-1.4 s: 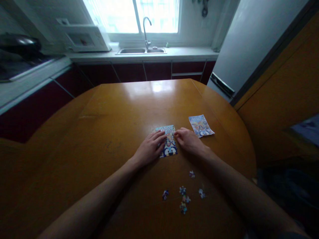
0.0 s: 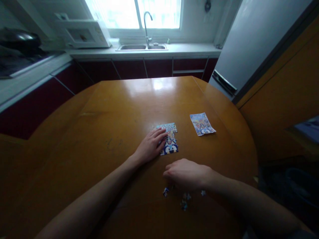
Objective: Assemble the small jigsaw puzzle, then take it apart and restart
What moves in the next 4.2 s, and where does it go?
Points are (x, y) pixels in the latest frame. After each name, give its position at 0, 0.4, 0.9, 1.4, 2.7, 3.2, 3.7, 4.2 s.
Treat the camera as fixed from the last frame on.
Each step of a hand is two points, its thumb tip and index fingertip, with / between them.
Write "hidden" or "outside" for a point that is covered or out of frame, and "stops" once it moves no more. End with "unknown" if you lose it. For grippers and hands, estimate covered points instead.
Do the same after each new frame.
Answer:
pale blue-green jigsaw piece: (172, 187) (164, 183) (161, 179) (176, 131) stops
right hand: (173, 183)/(172, 185) (170, 174)/(168, 175) (162, 176)/(164, 180) (179, 129)/(177, 129) (177, 133)/(176, 133) (182, 128)/(180, 129) (180, 132)/(176, 133) (180, 134)/(175, 135)

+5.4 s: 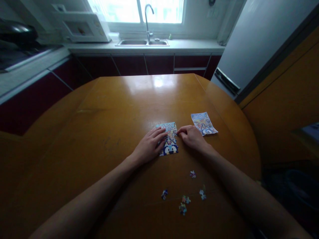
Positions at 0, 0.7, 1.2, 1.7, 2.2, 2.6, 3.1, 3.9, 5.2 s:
orange and blue jigsaw piece: (186, 200) (186, 200) (186, 200) (186, 200) (186, 200) (187, 153) (177, 134) stops
right hand: (180, 133)/(176, 134) (179, 134)/(173, 134) (189, 147)/(184, 148) (192, 193)/(185, 197) (189, 198)/(189, 205) (187, 151)/(185, 150) (178, 132)/(177, 132) (178, 135)/(177, 134) (181, 137)/(177, 139)

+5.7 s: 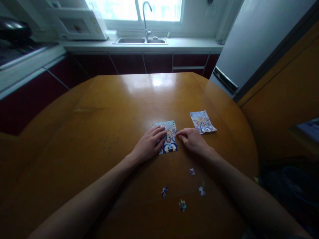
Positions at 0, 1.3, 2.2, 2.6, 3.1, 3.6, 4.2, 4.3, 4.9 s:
yellow and teal jigsaw piece: (182, 205) (182, 205) (182, 204) (182, 204) (181, 176) (180, 150) (176, 133) (177, 134) (177, 137)
right hand: (180, 136)/(175, 137) (183, 147)/(179, 148) (188, 204)/(185, 206) (189, 202)/(180, 202) (188, 194)/(180, 195) (183, 153)/(181, 154) (178, 133)/(177, 131) (178, 132)/(177, 132) (177, 137)/(175, 137)

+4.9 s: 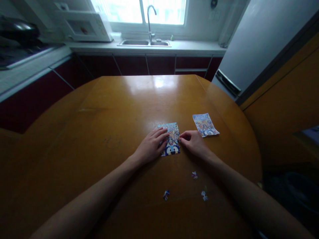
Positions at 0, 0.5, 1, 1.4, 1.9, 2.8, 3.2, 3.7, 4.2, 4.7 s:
right hand: (179, 139)/(177, 140) (180, 141)/(178, 142) (188, 135)/(183, 136) (184, 140)/(179, 141) (183, 139)/(178, 142) (184, 139)/(178, 141) (184, 139)/(181, 140) (198, 161)/(195, 163) (196, 175)/(196, 177) (195, 175)/(193, 177)

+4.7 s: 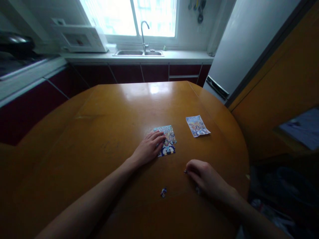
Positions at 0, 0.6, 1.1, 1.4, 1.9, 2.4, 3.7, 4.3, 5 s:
white and blue jigsaw piece: (198, 191) (197, 188) (186, 161) (180, 147) (175, 144) stops
right hand: (190, 172)/(188, 174) (201, 190)/(200, 188) (199, 191)/(194, 196) (181, 147)/(181, 148) (175, 143)/(175, 145) (175, 142)/(177, 141) (188, 168)/(187, 170) (189, 167)/(185, 169) (187, 163)/(183, 164)

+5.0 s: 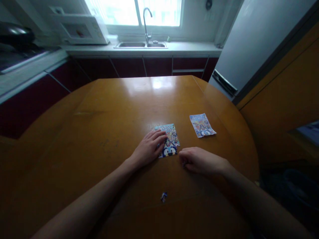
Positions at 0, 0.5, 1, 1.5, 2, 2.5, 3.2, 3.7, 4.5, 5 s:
dark blue jigsaw piece: (163, 197) (163, 197) (163, 197) (163, 197) (163, 197) (163, 198) (168, 161) (179, 151) stops
right hand: (190, 166)/(186, 167) (181, 144)/(178, 147) (178, 146)/(177, 148) (179, 145)/(180, 145) (182, 147)/(177, 150) (163, 202)/(164, 198) (171, 160)/(168, 164) (180, 147)/(180, 148) (179, 149)/(179, 151) (179, 150)/(180, 150)

